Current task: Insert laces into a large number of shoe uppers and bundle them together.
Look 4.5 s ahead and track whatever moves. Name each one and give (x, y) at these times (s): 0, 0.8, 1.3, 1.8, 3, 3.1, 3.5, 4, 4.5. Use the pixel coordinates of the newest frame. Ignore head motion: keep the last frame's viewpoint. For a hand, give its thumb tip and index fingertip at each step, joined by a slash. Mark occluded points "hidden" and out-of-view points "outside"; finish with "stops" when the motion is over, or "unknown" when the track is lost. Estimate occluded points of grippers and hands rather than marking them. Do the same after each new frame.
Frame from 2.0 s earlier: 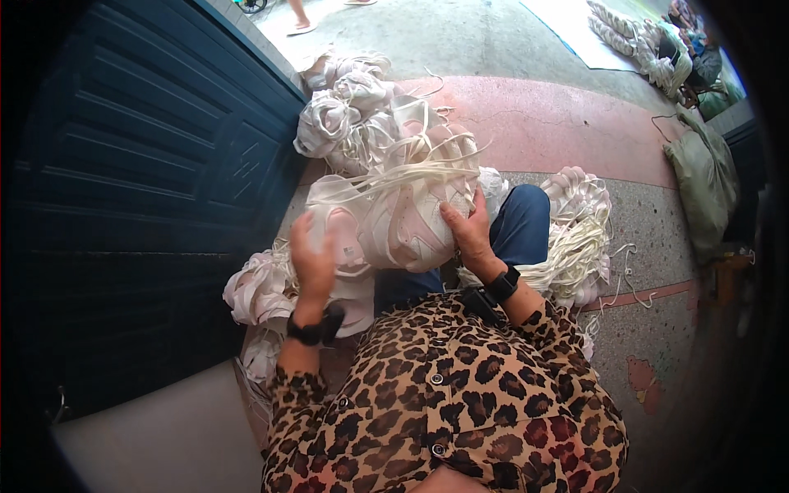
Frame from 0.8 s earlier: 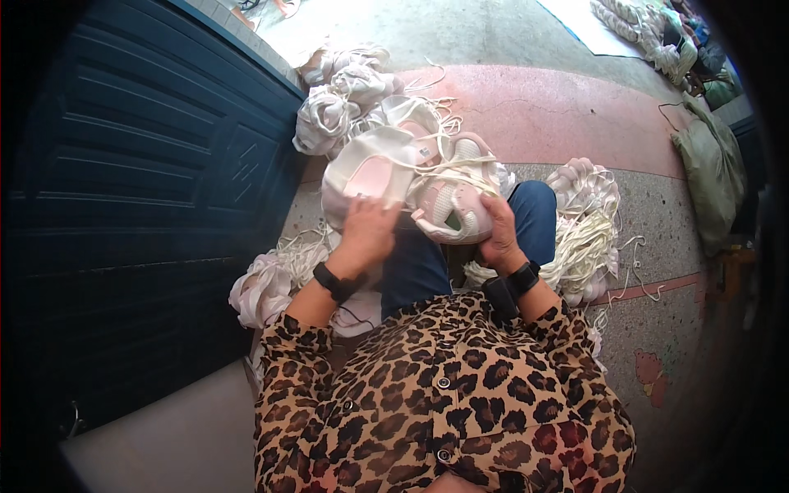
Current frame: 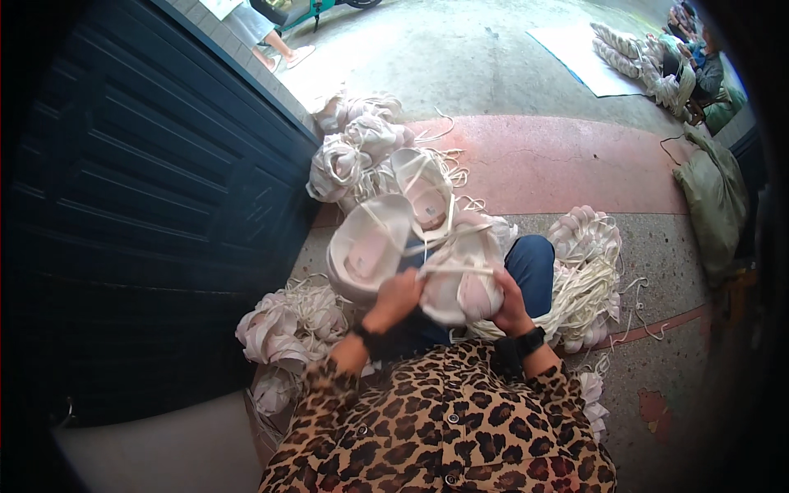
pink and white shoe upper: (464, 274) (406, 289) (405, 277) (477, 261) (466, 259) (470, 260) (478, 259) stops
pink and white shoe upper: (369, 246) (353, 289) (359, 276) (385, 277) stops
white shoelace: hidden hidden hidden (473, 245) (461, 255) (465, 254) (477, 257) (472, 259) (490, 276)
left hand: (421, 287)/(414, 279) (392, 313)/(398, 312) (396, 296)/(397, 289) (450, 276)/(439, 272) (439, 301)/(444, 295) (442, 304)/(446, 301) (461, 272)/(451, 266) (466, 271)/(453, 262) (451, 279)/(447, 275)
right hand: (494, 276)/(478, 262) (444, 218)/(457, 213) (449, 200)/(450, 189) (503, 286)/(513, 269) (480, 294)/(475, 276) (479, 296)/(471, 283) (488, 273)/(487, 267) (483, 266)/(486, 261) (528, 262)/(526, 269)

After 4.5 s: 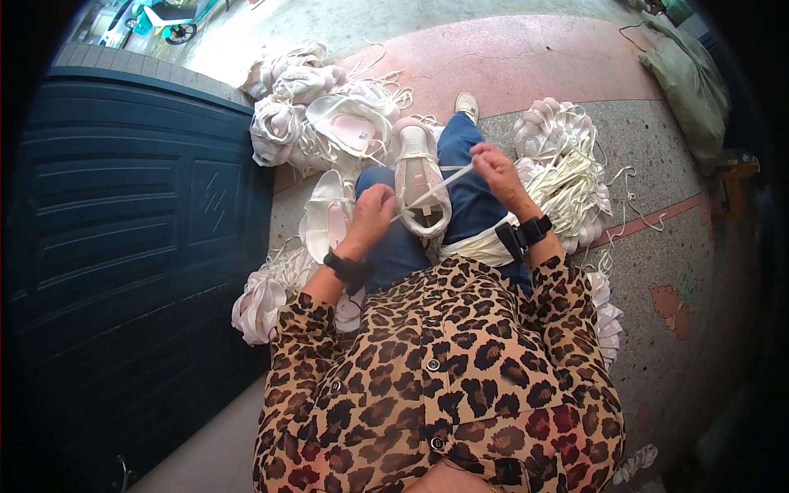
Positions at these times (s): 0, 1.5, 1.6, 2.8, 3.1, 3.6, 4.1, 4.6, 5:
white shoelace: (436, 187) (417, 150) (416, 150) (440, 224) (454, 154) (451, 160) (392, 156) (433, 149) (438, 151)
left hand: (395, 202)/(391, 199) (373, 69)/(382, 71) (367, 58)/(378, 57) (420, 234)/(419, 240) (373, 161)/(376, 157) (374, 153)/(378, 155) (160, 221)/(149, 200) (324, 184)/(332, 187) (398, 143)/(396, 154)
right hand: (475, 162)/(476, 171) (435, 194)/(440, 182) (436, 192)/(441, 181) (459, 207)/(444, 195) (696, 194)/(691, 200) (684, 204)/(675, 198) (692, 209)/(687, 199) (685, 188)/(679, 180) (654, 207)/(649, 202)

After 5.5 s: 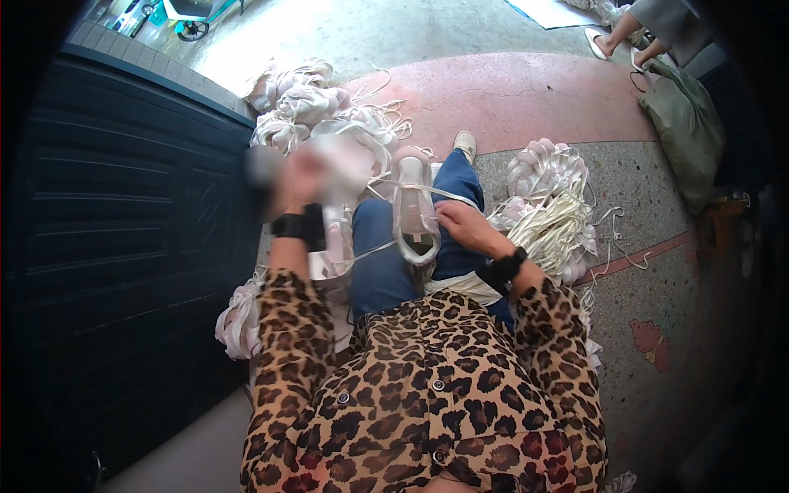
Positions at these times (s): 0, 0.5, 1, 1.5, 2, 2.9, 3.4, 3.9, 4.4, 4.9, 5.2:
white shoelace: (415, 187) (385, 190) (390, 194) (413, 188) (420, 191) (430, 192) (487, 216) (454, 213) (461, 219) (451, 226) (429, 220)
left hand: (307, 151)/(311, 154) (144, 230)/(149, 223) (295, 203)/(302, 203) (403, 185)/(410, 189) (420, 199)/(416, 197) (403, 214)/(403, 220) (417, 180)/(423, 174) (400, 181)/(403, 173) (414, 170)/(407, 169) (411, 167)/(397, 164) (388, 186)/(386, 197)
right hand: (440, 217)/(439, 218) (427, 191)/(428, 190) (427, 193)/(426, 190) (419, 202)/(428, 194) (426, 204)/(430, 195) (413, 232)/(406, 225) (724, 314)/(729, 305) (560, 189)/(549, 195) (419, 212)/(428, 221) (431, 238)/(441, 245) (454, 184)/(454, 186)

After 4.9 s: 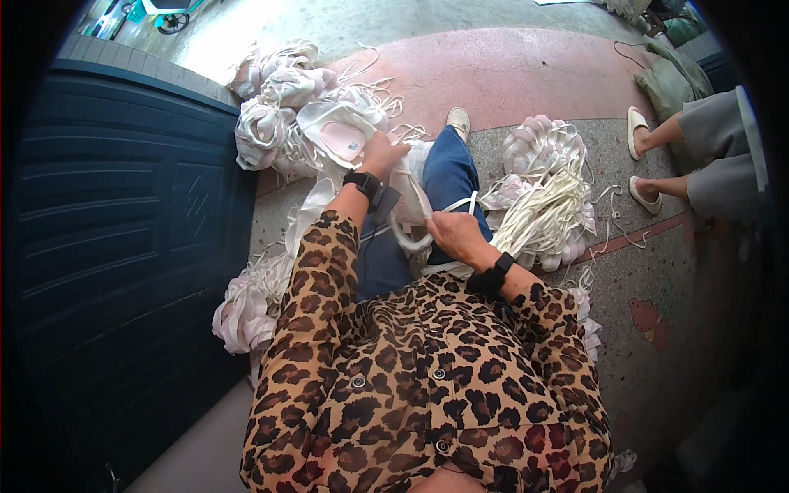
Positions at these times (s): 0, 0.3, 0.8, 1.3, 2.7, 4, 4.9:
white shoelace: (450, 207) (427, 201) (384, 171) (393, 156) (437, 222) (409, 213) (520, 164)
left hand: (407, 146)/(392, 143) (383, 166)/(382, 178) (378, 176)/(379, 180) (388, 174)/(386, 172) (396, 202)/(398, 184) (376, 180)/(378, 173) (394, 168)/(396, 162)
right hand: (430, 220)/(440, 227) (454, 164)/(454, 166) (395, 173)/(396, 167) (397, 158)/(404, 167) (484, 276)/(492, 274) (426, 209)/(413, 211) unknown

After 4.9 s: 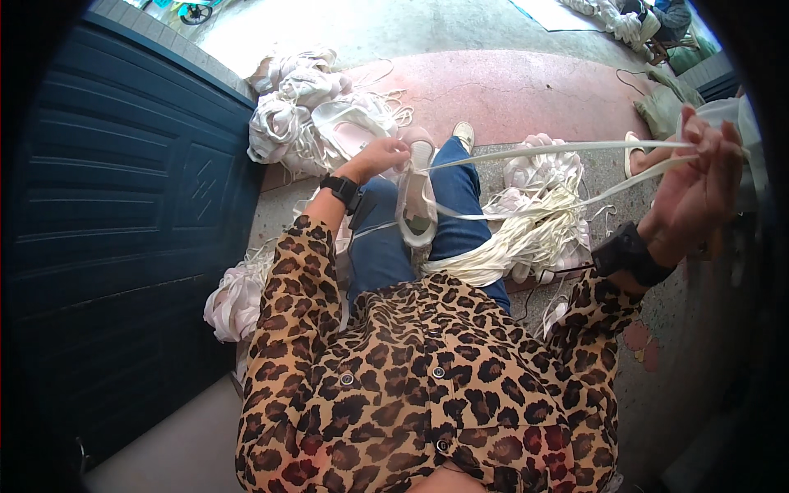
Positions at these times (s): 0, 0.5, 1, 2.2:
white shoelace: (530, 152) (536, 168) (529, 130) (421, 146)

